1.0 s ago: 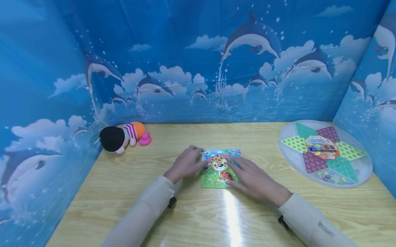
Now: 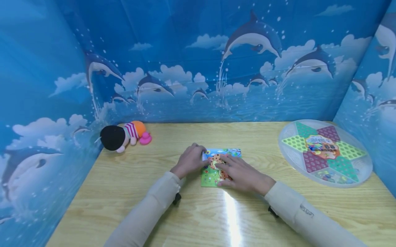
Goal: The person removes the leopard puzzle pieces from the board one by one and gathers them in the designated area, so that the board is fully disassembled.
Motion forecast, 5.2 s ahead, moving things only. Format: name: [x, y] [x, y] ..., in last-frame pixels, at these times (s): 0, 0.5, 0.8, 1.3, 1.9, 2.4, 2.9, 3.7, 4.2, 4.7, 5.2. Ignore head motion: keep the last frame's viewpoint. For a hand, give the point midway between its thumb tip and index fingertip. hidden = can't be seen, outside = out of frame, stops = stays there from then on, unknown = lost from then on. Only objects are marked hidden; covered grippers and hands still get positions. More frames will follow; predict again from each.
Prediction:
blue sky corner puzzle piece: [209, 155] [209, 155] [209, 155] [209, 155] [210, 155] [211, 154] [211, 154] [202, 154] [184, 154] [172, 154] [172, 155]
left hand: [208, 158] [208, 158] [208, 158] [208, 157] [208, 156] [207, 152] [207, 150] [197, 148] [178, 148] [166, 149] [169, 146]

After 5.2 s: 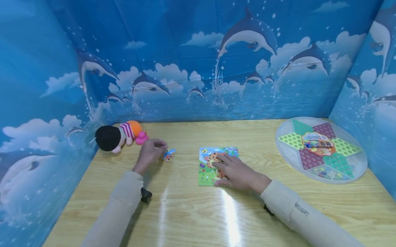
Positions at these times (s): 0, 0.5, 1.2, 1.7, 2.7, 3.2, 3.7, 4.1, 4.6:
left hand: [166, 146] [188, 150] [204, 166] [205, 167] [205, 166] [204, 160] stops
right hand: [213, 173] [217, 177] [221, 179] [221, 178] unknown

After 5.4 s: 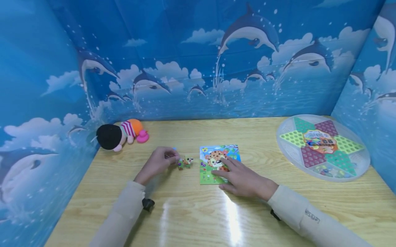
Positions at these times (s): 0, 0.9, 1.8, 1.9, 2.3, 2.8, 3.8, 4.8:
puzzle piece with leopard cheek: [185, 163] [169, 165] stops
left hand: [178, 159] [163, 161] [176, 155] [179, 156] [193, 162] [205, 172] [206, 175] [197, 167]

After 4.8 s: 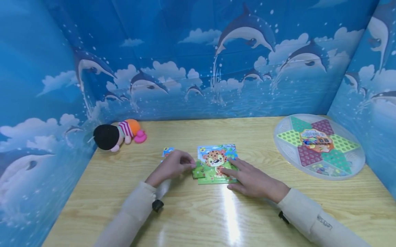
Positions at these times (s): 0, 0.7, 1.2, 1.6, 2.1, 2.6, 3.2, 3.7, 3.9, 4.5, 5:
green grass corner puzzle piece: [199, 172] [171, 175] [164, 178] stops
left hand: [194, 167] [166, 170] [159, 173] [160, 174] [163, 171] [186, 162] [207, 154] [208, 154] [208, 154] [209, 153] [206, 153]

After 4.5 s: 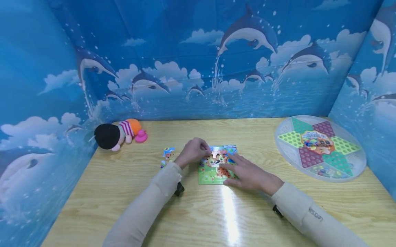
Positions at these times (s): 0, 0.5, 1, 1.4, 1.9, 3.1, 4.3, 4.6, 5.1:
puzzle piece with leopard forehead: [218, 151] [215, 152] [201, 152] [188, 152] stops
left hand: [210, 154] [207, 153] [191, 153] [179, 153] [176, 152] [212, 162] [214, 159] [215, 157] [209, 155]

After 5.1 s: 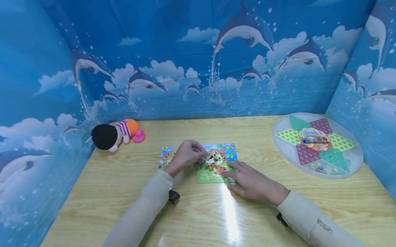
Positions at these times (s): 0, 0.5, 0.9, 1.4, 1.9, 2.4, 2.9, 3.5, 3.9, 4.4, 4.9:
leopard puzzle board: [217, 163] [217, 163] [217, 163] [217, 163] [217, 163] [222, 163] [225, 164] stops
puzzle piece with leopard nose: [210, 161] [192, 163] [179, 166] [178, 166] [180, 167] [179, 166] [178, 165] [178, 165] [178, 165] [178, 165] hidden
puzzle piece with leopard paws: [218, 176] [218, 176] [218, 176] [218, 176] [218, 176] [223, 176] [225, 177] [226, 176] [227, 175] [224, 173] [205, 174]
left hand: [207, 154] [186, 157] [174, 161] [173, 161] [180, 161] [194, 162] [213, 170] [221, 173] [221, 172] [218, 169] [198, 169]

